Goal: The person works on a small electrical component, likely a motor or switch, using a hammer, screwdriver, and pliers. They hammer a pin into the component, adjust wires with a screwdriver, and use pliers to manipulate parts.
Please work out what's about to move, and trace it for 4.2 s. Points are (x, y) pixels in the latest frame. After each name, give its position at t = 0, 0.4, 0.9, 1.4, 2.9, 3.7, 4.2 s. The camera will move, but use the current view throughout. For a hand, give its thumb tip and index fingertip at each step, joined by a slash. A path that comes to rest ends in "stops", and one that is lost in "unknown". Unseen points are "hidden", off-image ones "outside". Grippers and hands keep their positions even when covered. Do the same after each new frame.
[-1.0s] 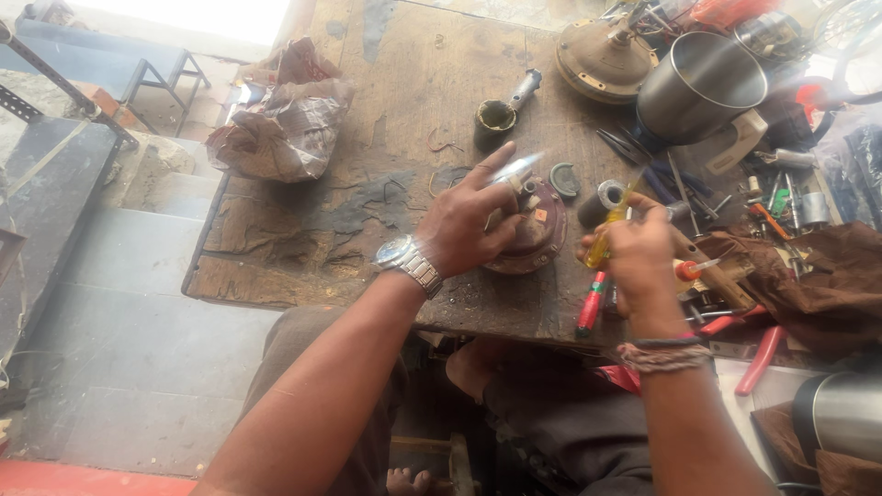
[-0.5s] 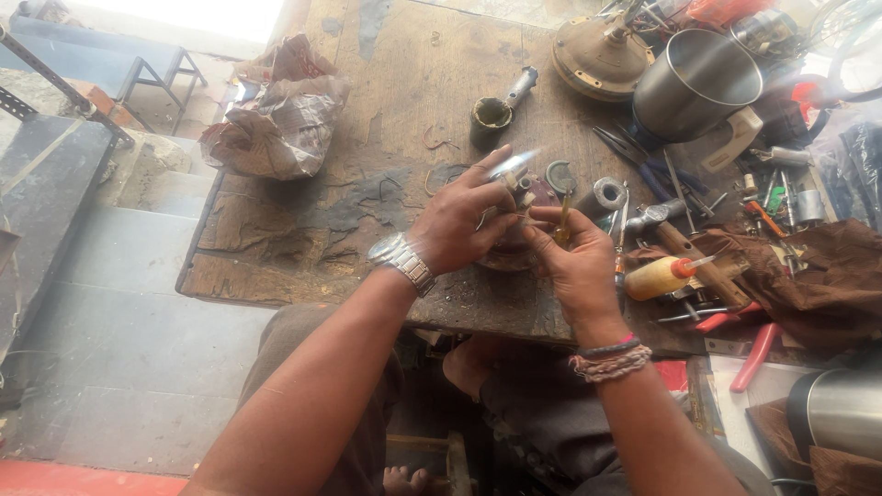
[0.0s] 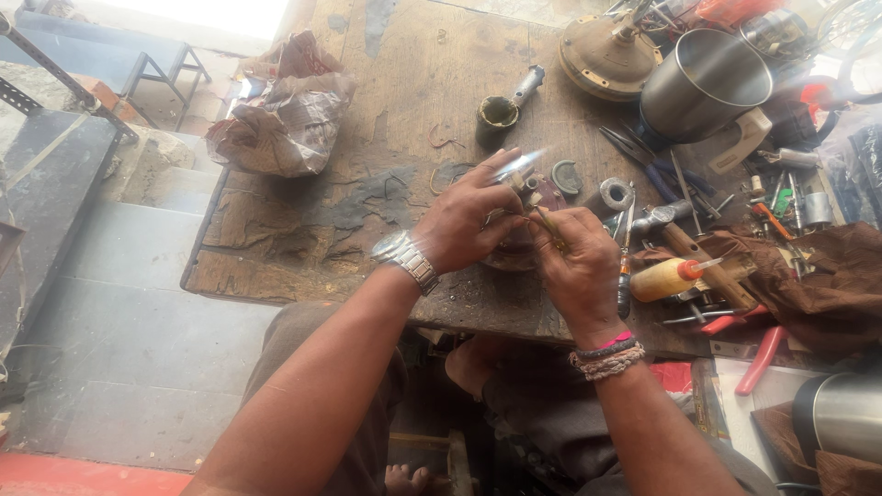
yellow-handled screwdriver: (549, 227) (549, 229) (578, 220) (568, 273) (553, 286) stops
left hand: (518, 224)/(512, 214) (518, 224)/(514, 215) (525, 220)/(521, 195) (483, 156)/(479, 143) (522, 182)/(509, 151) (550, 195)/(523, 163) (502, 174)/(497, 163)
right hand: (531, 224)/(531, 209) (532, 223)/(534, 211) (559, 223)/(562, 202) (564, 257)/(587, 225) (546, 239)/(547, 230) (540, 240)/(540, 231) (544, 241)/(547, 232)

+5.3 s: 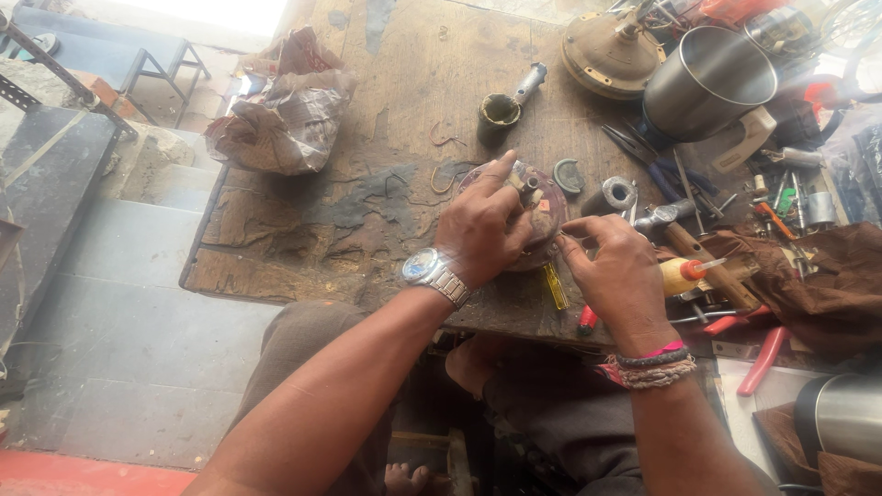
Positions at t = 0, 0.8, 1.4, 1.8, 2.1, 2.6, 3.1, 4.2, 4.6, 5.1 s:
yellow-handled screwdriver: (554, 284) (554, 284) (565, 264) (615, 221) (566, 238) (585, 219) (580, 219) (587, 232) stops
left hand: (525, 213)/(509, 212) (529, 208)/(515, 204) (532, 200)/(517, 197) (536, 196)/(523, 192) (537, 203)/(520, 201) (536, 201)/(521, 200) (537, 202)/(520, 202) (534, 208)/(521, 207) stops
right hand: (558, 241)/(568, 228) (550, 263)/(566, 251) (558, 277)/(575, 256) (625, 232)/(624, 206) (563, 252)/(572, 232) (575, 235)/(586, 218) (572, 236)/(583, 219) (565, 244)/(579, 230) stops

